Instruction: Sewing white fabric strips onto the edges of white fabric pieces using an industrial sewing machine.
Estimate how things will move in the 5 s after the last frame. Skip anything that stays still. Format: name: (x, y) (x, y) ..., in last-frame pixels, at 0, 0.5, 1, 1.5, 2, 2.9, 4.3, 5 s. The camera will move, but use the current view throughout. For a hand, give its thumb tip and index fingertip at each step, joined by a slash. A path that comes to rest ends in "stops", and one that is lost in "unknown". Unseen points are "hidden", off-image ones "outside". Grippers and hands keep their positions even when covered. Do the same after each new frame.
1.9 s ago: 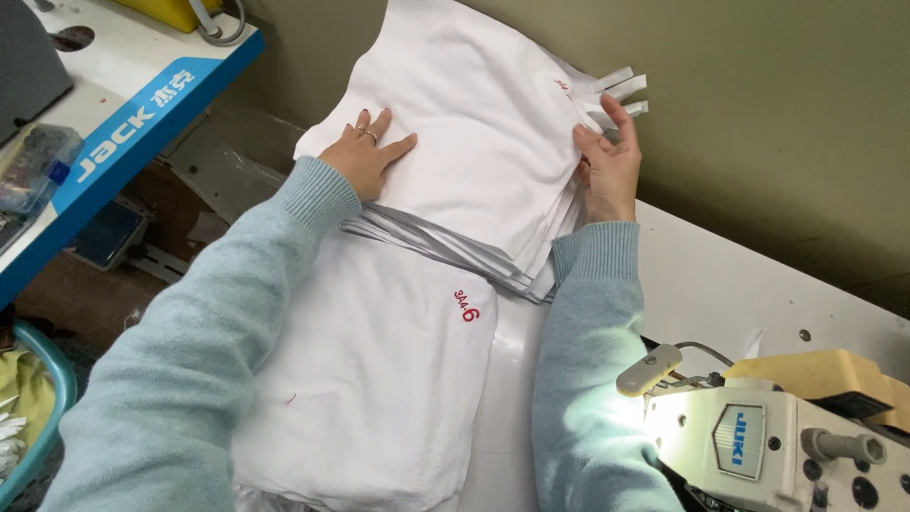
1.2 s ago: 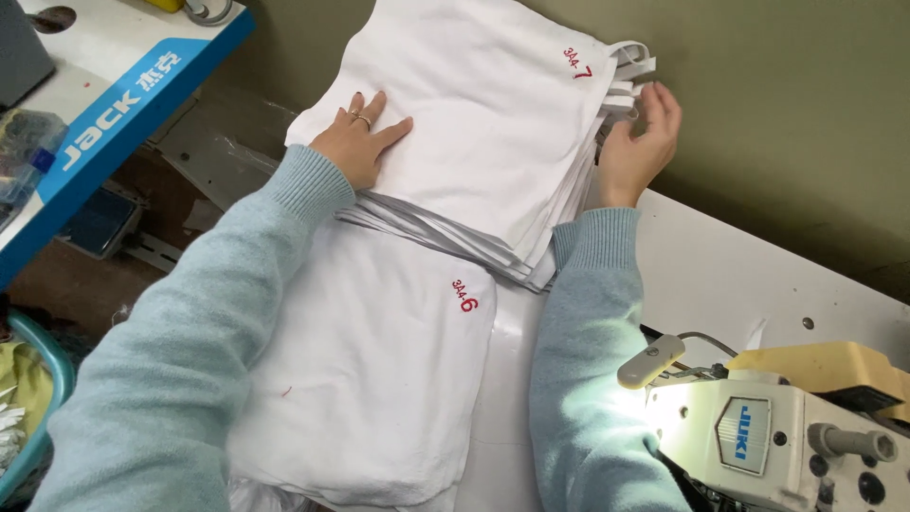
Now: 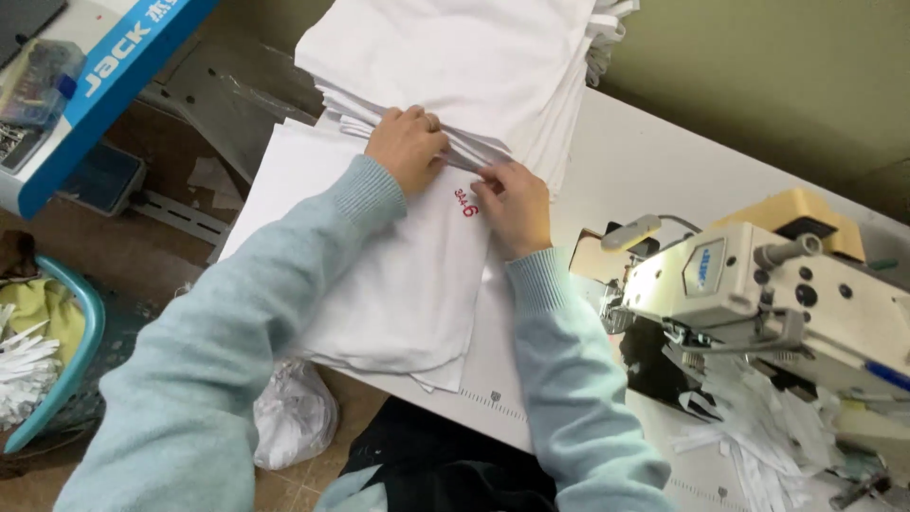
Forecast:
white fabric piece marked 3A4-6: (373, 263) (362, 268) (414, 305) (458, 304) (500, 301) (531, 354) stops
white fabric strip: hidden hidden hidden hidden hidden (836, 428) (657, 475) (646, 501)
left hand: (441, 148)/(439, 143) (433, 194)/(438, 172) (492, 171)/(505, 171) (573, 346)/(598, 317) (535, 413)/(568, 366) (670, 483)/(691, 475) (657, 459)/(650, 375) (654, 478)/(641, 371)
right hand: (474, 178)/(478, 171) (460, 207)/(473, 205) (578, 362)/(589, 349) (594, 355)/(604, 344) (693, 391)/(706, 393) (828, 437)/(837, 450) (662, 468)/(680, 457) (669, 487)/(673, 490)

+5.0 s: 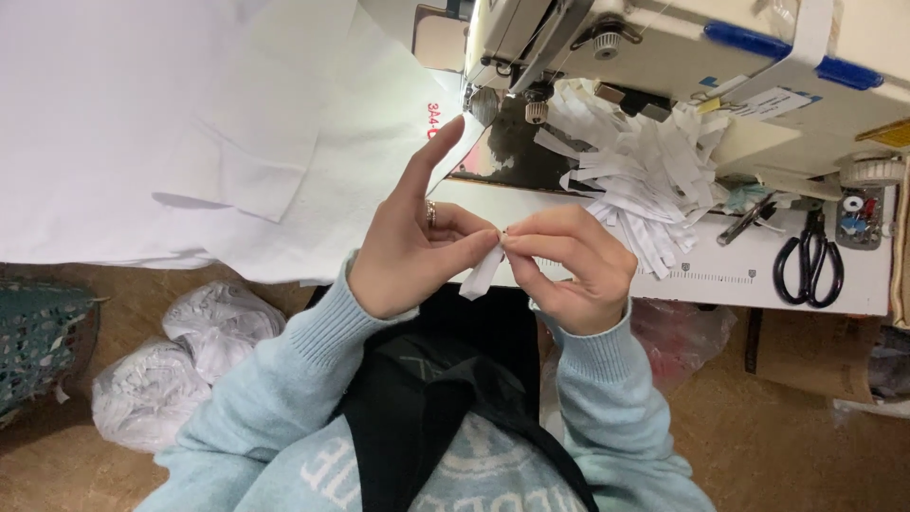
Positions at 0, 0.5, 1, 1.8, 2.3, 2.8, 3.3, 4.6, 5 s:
white fabric piece marked 3A4-6: (284, 131) (284, 131) (284, 131) (306, 123) (300, 124) (304, 107) (312, 100) (316, 95) (317, 93)
white fabric strip: (486, 265) (480, 262) (486, 232) (468, 115) (461, 114) (465, 108) (471, 106) (475, 99) (476, 99)
left hand: (492, 239)/(459, 124) (492, 229)/(464, 130) (495, 198)/(438, 121) (456, 141)/(459, 122) (462, 149)/(471, 130) (441, 132)/(462, 116) (441, 138)/(464, 117) (447, 122)/(455, 114) (451, 124)/(455, 115)
right hand: (508, 242)/(510, 243) (515, 267)/(502, 242) (502, 212)/(498, 211) (470, 124)/(470, 124) (469, 134)/(467, 120) (473, 135)/(466, 119) (479, 132)/(472, 112) (520, 86)/(492, 95) (509, 102)/(498, 103)

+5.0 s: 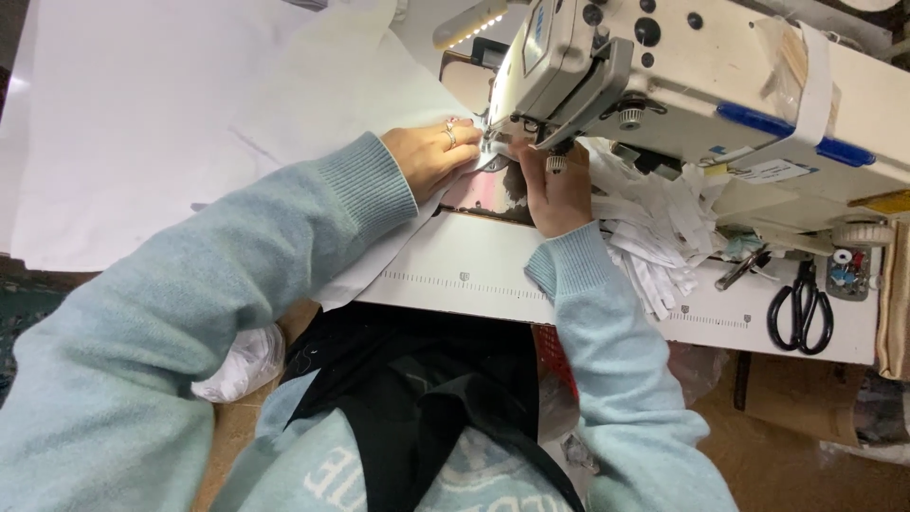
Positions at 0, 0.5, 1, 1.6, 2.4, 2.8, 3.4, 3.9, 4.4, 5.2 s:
white fabric piece marked 3A4-6: (341, 128) (350, 148) (250, 104) outside outside outside outside outside outside hidden
white fabric piece marked 3A4-5: (135, 121) (135, 121) (135, 121) (135, 121) (135, 121) (176, 144) (106, 219) (285, 201) (302, 167) (328, 161)
white fabric strip: (493, 146) hidden hidden outside hidden hidden hidden hidden hidden hidden
left hand: (467, 165)/(471, 157) (349, 140)/(356, 115) outside outside outside (226, 188)/(192, 116) (135, 75)/(107, 14) (423, 111)/(426, 106) (456, 192)/(475, 153) (459, 304)/(467, 242)
right hand: (524, 152)/(514, 150) (423, 234)/(434, 208) (327, 179)/(337, 161) outside outside (352, 62)/(371, 57) (211, 147)/(203, 141) (489, 186)/(494, 179) (483, 179)/(498, 161) (678, 237)/(703, 240)

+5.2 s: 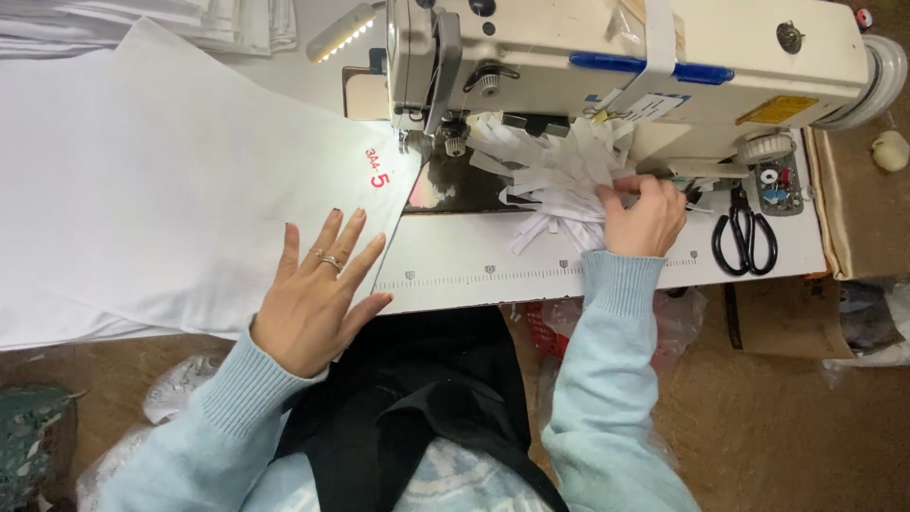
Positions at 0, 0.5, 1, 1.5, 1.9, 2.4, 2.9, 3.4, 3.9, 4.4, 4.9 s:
white fabric piece marked 3A4-5: (213, 185) (203, 203) (203, 203) (203, 203) (203, 203) (203, 203) (203, 203) (203, 203) (203, 203) (203, 203) (198, 193)
white fabric strip: hidden (599, 191) (463, 260) (425, 267) (426, 263) (428, 272) (419, 298) (420, 303) (422, 268) (428, 232) (399, 165)
left hand: (389, 297)/(382, 236) (456, 297)/(465, 271) (464, 235)/(450, 228) (424, 234)/(400, 221) (417, 255)/(394, 238) (411, 265)/(397, 248) (414, 275)/(402, 257) (416, 276)/(402, 255) (407, 242)/(406, 227) (389, 211)/(393, 188) (385, 188)/(396, 178)
right hand: (599, 189)/(622, 187) (611, 205)/(629, 201) (485, 307)/(485, 298) (431, 308)/(429, 307) (425, 263)/(429, 273) (423, 264)/(433, 283) (425, 274)/(432, 265) (452, 287)/(435, 275) (425, 248)/(423, 242) (423, 219)/(427, 217) (413, 167)/(413, 164)

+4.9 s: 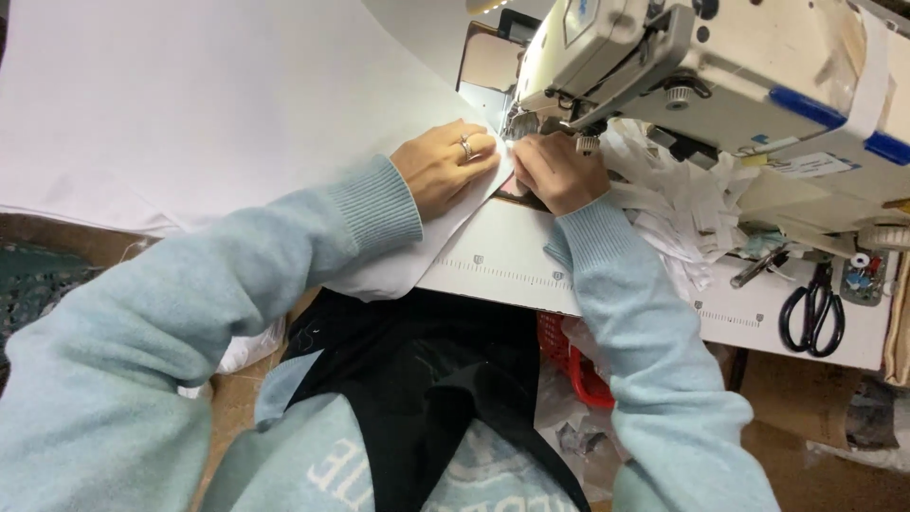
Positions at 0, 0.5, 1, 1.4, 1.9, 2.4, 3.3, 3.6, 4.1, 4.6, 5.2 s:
white fabric piece marked 3A4-5: (306, 121) (299, 124) (302, 112) (300, 109) (298, 100) (295, 99) (292, 108) (302, 113) (277, 86) outside outside
white fabric strip: (509, 146) (502, 146) (511, 130) (513, 127) (515, 122) (518, 120) (530, 124) (514, 1) outside outside outside
left hand: (485, 167)/(496, 158) (482, 171)/(498, 157) (476, 151)/(504, 134) (476, 147)/(503, 131) (476, 157)/(495, 134) (473, 147)/(491, 129) (463, 136)/(473, 116) (187, 17)/outside outside outside outside
right hand: (522, 153)/(523, 150) (508, 169)/(507, 155) (511, 163)/(510, 138) (513, 159)/(510, 136) (529, 148)/(516, 133) (556, 109)/(539, 137) (501, 200)/(504, 179) (464, 194)/(472, 162) (354, 94)/outside outside outside

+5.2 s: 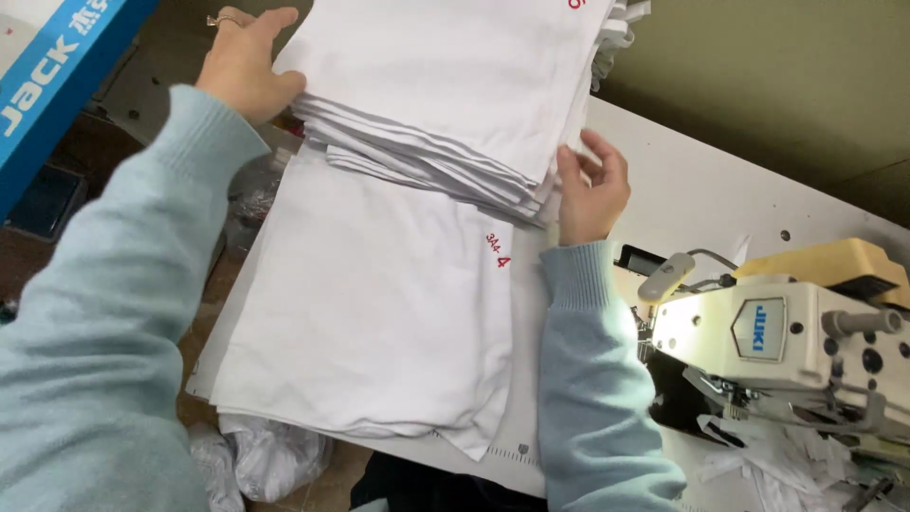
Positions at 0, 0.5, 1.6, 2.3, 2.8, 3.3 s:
white fabric piece marked 3A4-5: (441, 57) (448, 103) (448, 103) (448, 103) hidden hidden
white fabric piece marked 3A4-4: (363, 306) (385, 298) (437, 456) (383, 480) (453, 360) (492, 343)
left hand: (301, 84)/(293, 14) (380, 354)/(370, 280) (472, 457)/(456, 436) (297, 448)/(292, 420) (571, 324)/(582, 320) (606, 387)/(630, 352)
right hand: (558, 154)/(578, 138) (492, 240)/(508, 226) (499, 498)/(518, 441) outside (639, 380)/(659, 367) (625, 383)/(645, 364)

